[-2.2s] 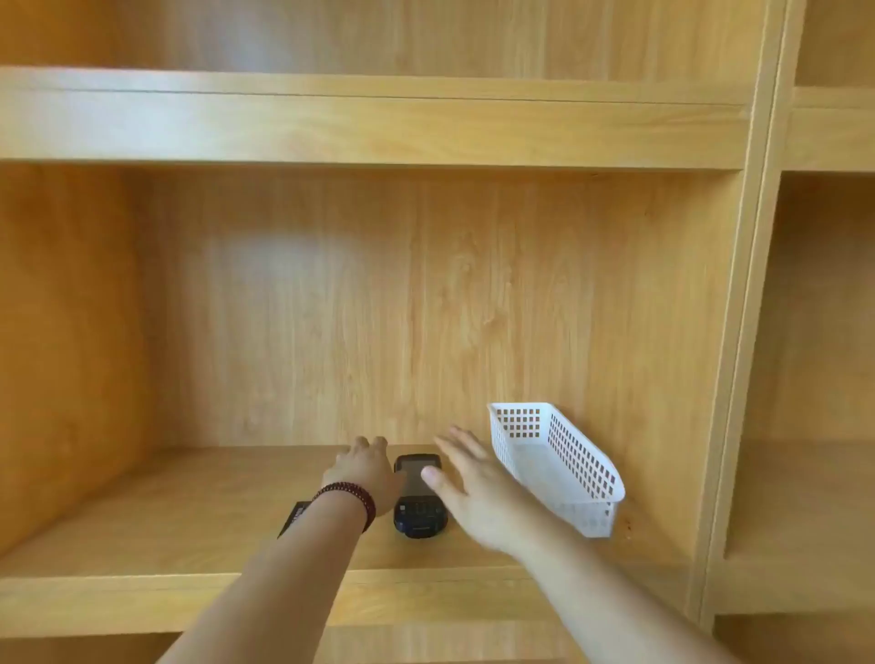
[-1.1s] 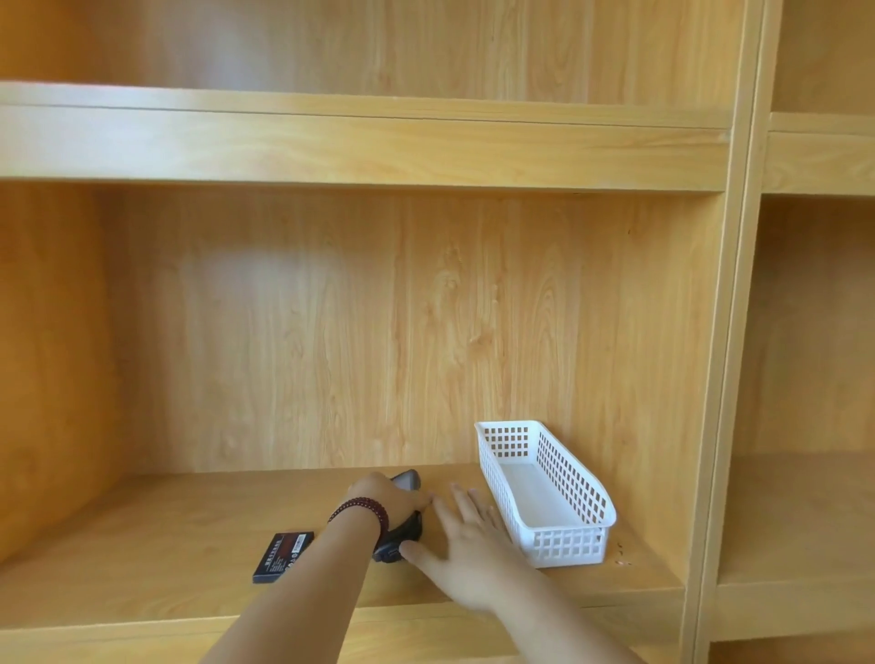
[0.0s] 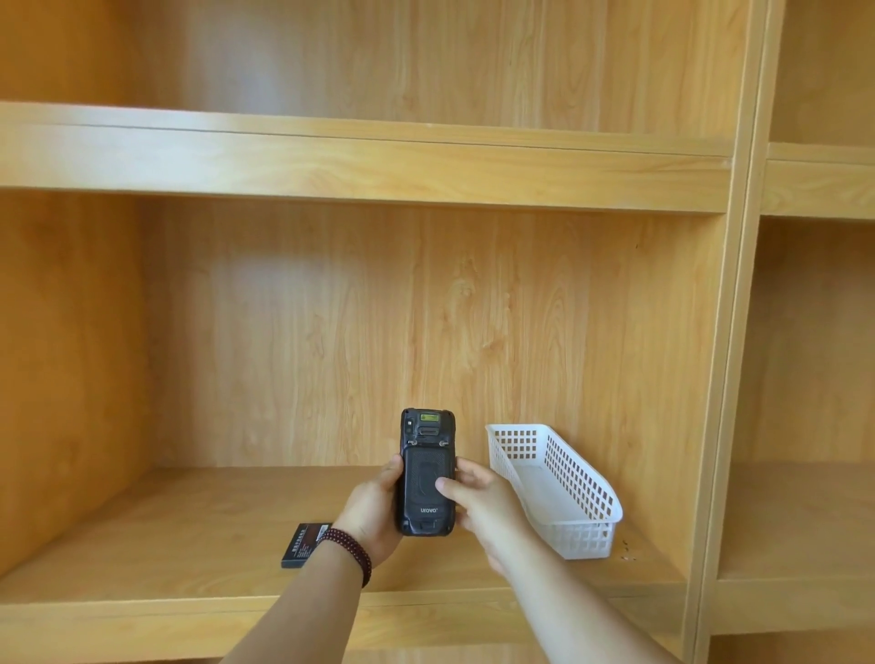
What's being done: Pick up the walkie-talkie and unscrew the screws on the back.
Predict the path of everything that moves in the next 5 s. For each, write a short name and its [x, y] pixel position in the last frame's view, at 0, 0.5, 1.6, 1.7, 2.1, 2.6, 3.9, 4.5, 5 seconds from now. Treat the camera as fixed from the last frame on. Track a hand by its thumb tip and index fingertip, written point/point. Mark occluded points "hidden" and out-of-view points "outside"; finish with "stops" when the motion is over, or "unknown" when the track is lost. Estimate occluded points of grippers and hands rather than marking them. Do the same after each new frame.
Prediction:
black walkie-talkie: [427, 471] [430, 477] [428, 489] [428, 489] [428, 488] [424, 488] [422, 487] [431, 486] [420, 484]
left hand: [397, 459]/[430, 464] [405, 420]/[414, 403] [407, 458]/[411, 419] [406, 459]/[411, 427] [402, 460]/[405, 457] [395, 451]/[402, 448] [399, 445]/[404, 449] [411, 447]/[411, 442] [399, 436]/[404, 417]
right hand: [438, 487]/[443, 461] [441, 491]/[452, 461] [431, 481]/[428, 463] [430, 480]/[428, 462] [428, 480]/[424, 465] [425, 479]/[418, 464] [425, 480]/[418, 463] [432, 478]/[426, 460] [431, 465]/[436, 439]

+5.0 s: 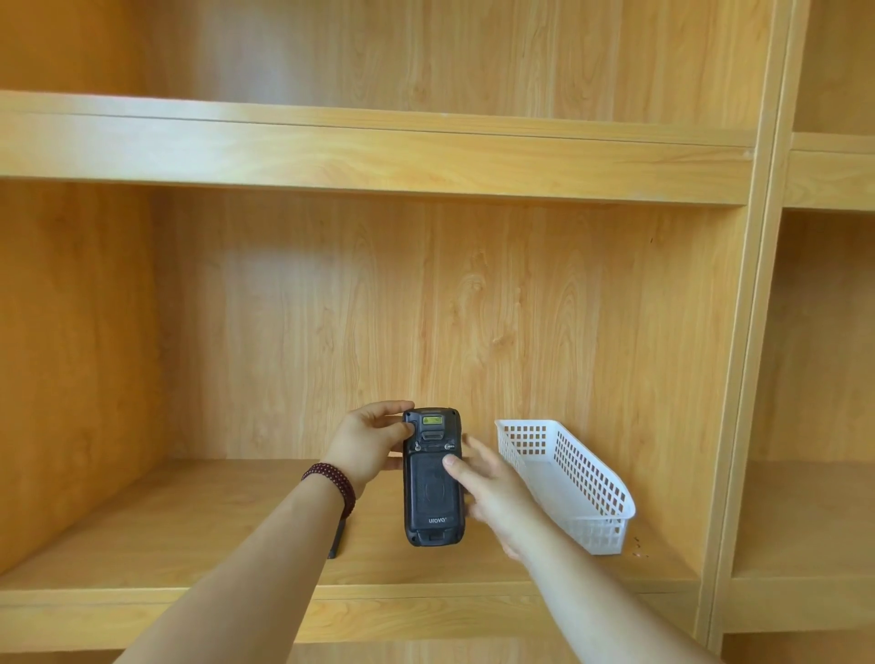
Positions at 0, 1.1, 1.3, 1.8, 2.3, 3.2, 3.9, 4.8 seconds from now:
right hand: [442, 458]/[448, 432] [457, 453]/[465, 452] [457, 446]/[455, 447] [456, 457]/[458, 454] [464, 437]/[463, 435] [467, 434]/[464, 437] [460, 442]/[461, 447] [451, 442]/[448, 448]

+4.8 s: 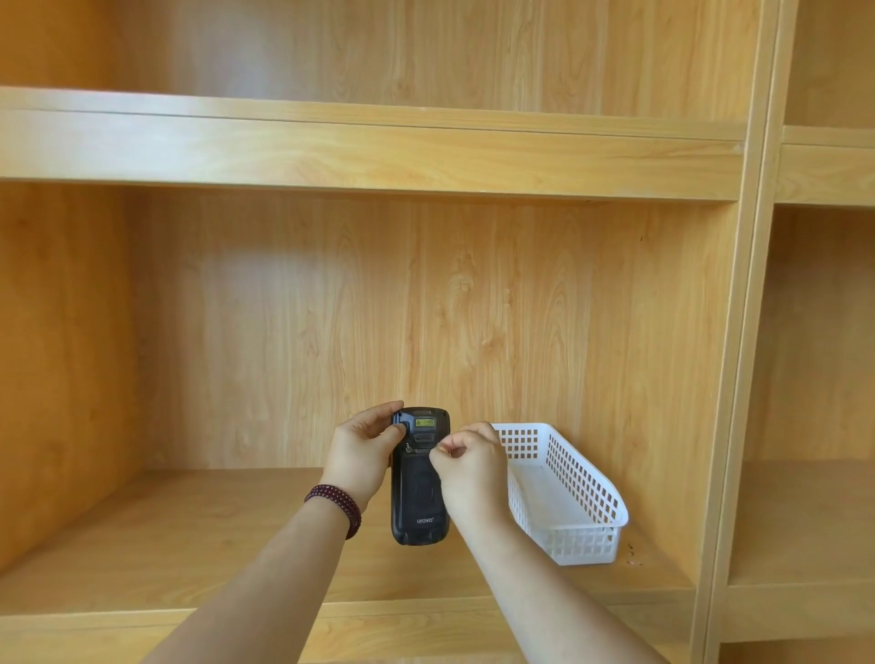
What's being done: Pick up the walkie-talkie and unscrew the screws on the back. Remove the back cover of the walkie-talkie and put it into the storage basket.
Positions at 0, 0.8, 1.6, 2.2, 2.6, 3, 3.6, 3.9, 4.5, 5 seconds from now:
black walkie-talkie: [420, 475] [424, 484] [413, 480] [408, 482] [416, 484] [400, 481] [405, 483] [410, 481] [413, 487] [415, 478]
black back cover: [421, 493] [427, 500] [412, 497] [406, 493] [420, 468] [447, 486] [449, 530] [472, 545] stops
left hand: [399, 427]/[403, 405] [405, 448]/[404, 413] [396, 431]/[400, 411] [394, 435]/[398, 416] [402, 435]/[407, 417] [383, 434]/[386, 413] [387, 435]/[391, 414] [392, 432]/[394, 412] [394, 436]/[399, 416] [392, 427]/[397, 408]
right hand: [438, 450]/[434, 456] [441, 443]/[430, 449] [399, 481]/[413, 451] [381, 502]/[417, 465] [401, 471]/[426, 431] [439, 480]/[444, 478] [450, 522]/[463, 529] [431, 465]/[440, 447] [413, 544]/[396, 505] [418, 545]/[398, 506]

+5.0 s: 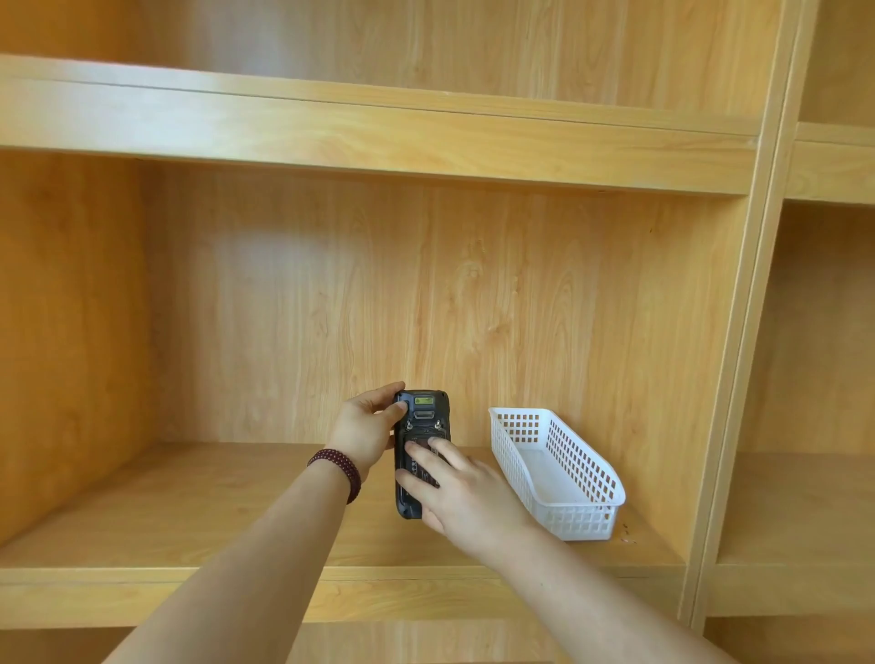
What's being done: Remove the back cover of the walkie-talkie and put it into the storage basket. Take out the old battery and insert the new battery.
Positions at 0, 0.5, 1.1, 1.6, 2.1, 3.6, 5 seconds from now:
black labeled battery: [421, 467] [420, 469] [422, 466] [435, 448] [549, 445] hidden [545, 481]
left hand: [401, 405]/[406, 387] [405, 407]/[407, 389] [408, 413]/[411, 393] [414, 411]/[416, 392] [410, 413]/[412, 394] [412, 411]/[417, 393] [337, 505]/[316, 515]
right hand: [425, 516]/[406, 479] [399, 489]/[411, 462] [406, 480]/[430, 435] [419, 461]/[440, 418] [532, 444]/[544, 438] [447, 413]/[438, 422] [431, 432]/[424, 432]

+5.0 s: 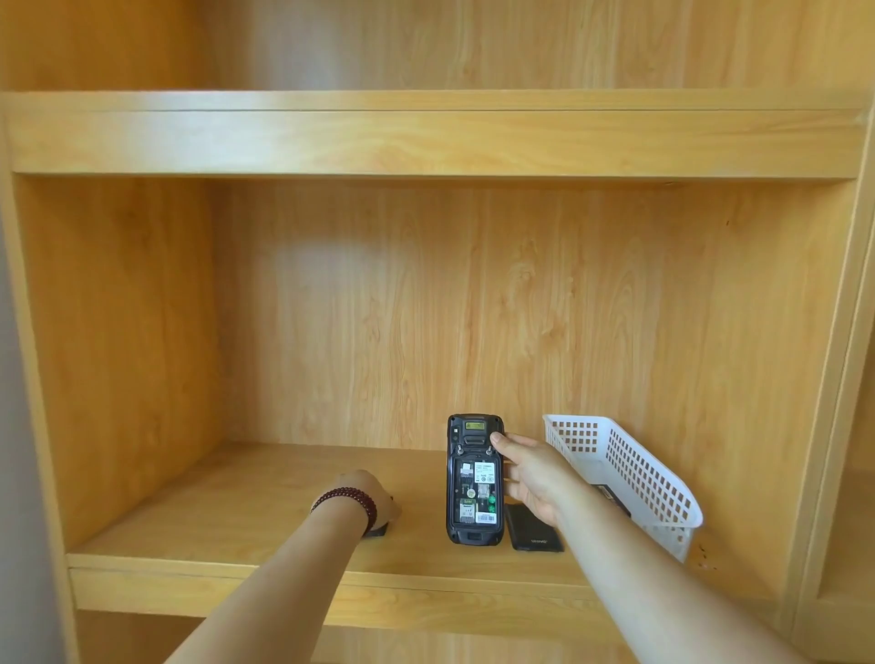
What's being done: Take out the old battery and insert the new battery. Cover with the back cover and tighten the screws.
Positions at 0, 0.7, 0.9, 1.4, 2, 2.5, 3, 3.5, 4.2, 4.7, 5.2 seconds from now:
black walkie-talkie: [474, 479] [478, 465] [477, 466] [481, 459] [485, 451] [483, 435] [486, 430] [483, 442] [484, 450] [472, 458] [470, 462]
black labeled battery: [375, 524] [477, 469] [478, 469] [482, 463] [485, 464] [483, 448] [486, 442] [483, 455] [485, 464] [472, 471] [471, 474]
left hand: [392, 511]/[373, 520] [492, 478]/[456, 464] [491, 477]/[456, 461] [502, 468]/[461, 441] [498, 451]/[466, 444] [485, 438]/[470, 434] [478, 461]/[477, 430] [472, 427]/[473, 420] [474, 427]/[473, 425] [450, 407]/[459, 416] [446, 411]/[454, 421]
right hand: [486, 440]/[479, 440] [493, 425]/[484, 429] [490, 426]/[481, 430] [493, 418]/[485, 422] [501, 410]/[490, 411] [486, 468]/[490, 398] [489, 456]/[497, 395] [493, 433]/[489, 411] [493, 440]/[488, 419] [520, 456]/[513, 443] [494, 525]/[526, 513]

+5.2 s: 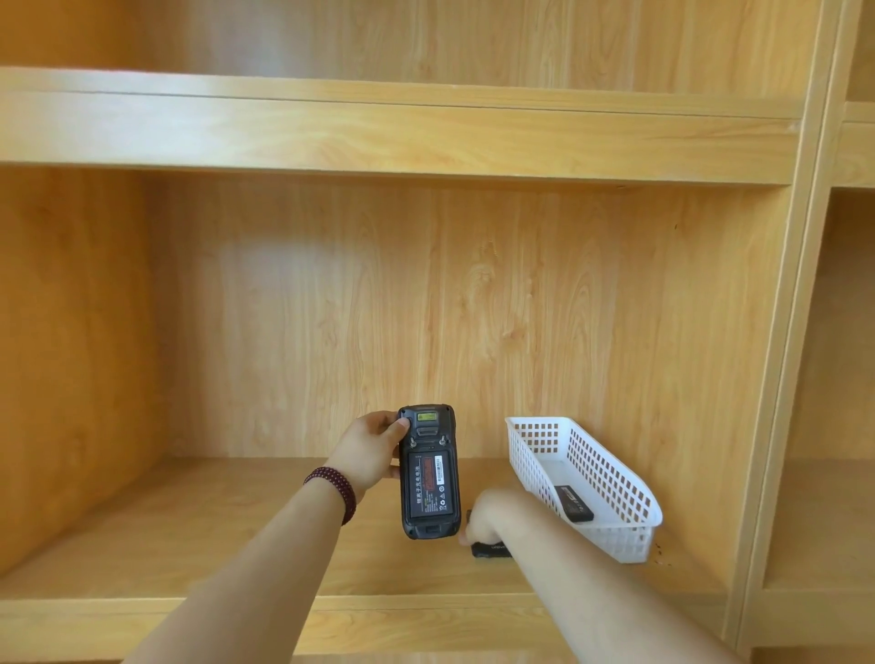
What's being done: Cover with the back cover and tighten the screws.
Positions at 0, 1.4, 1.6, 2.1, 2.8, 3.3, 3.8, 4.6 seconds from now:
black back cover: [489, 546] [432, 487] [432, 491] [437, 486] [440, 493] stops
left hand: [404, 419]/[413, 428] [406, 417]/[416, 427] [408, 419]/[418, 426] [406, 412]/[416, 422] [412, 416]/[424, 427] [423, 422]/[429, 420] [432, 453]/[425, 413] [430, 457]/[426, 412]
right hand: [456, 534]/[488, 519] [434, 466]/[428, 444] [434, 472]/[428, 450] [438, 463]/[433, 446] [437, 468]/[441, 434] [445, 468]/[444, 455] [442, 454]/[439, 452] [447, 457]/[438, 452]

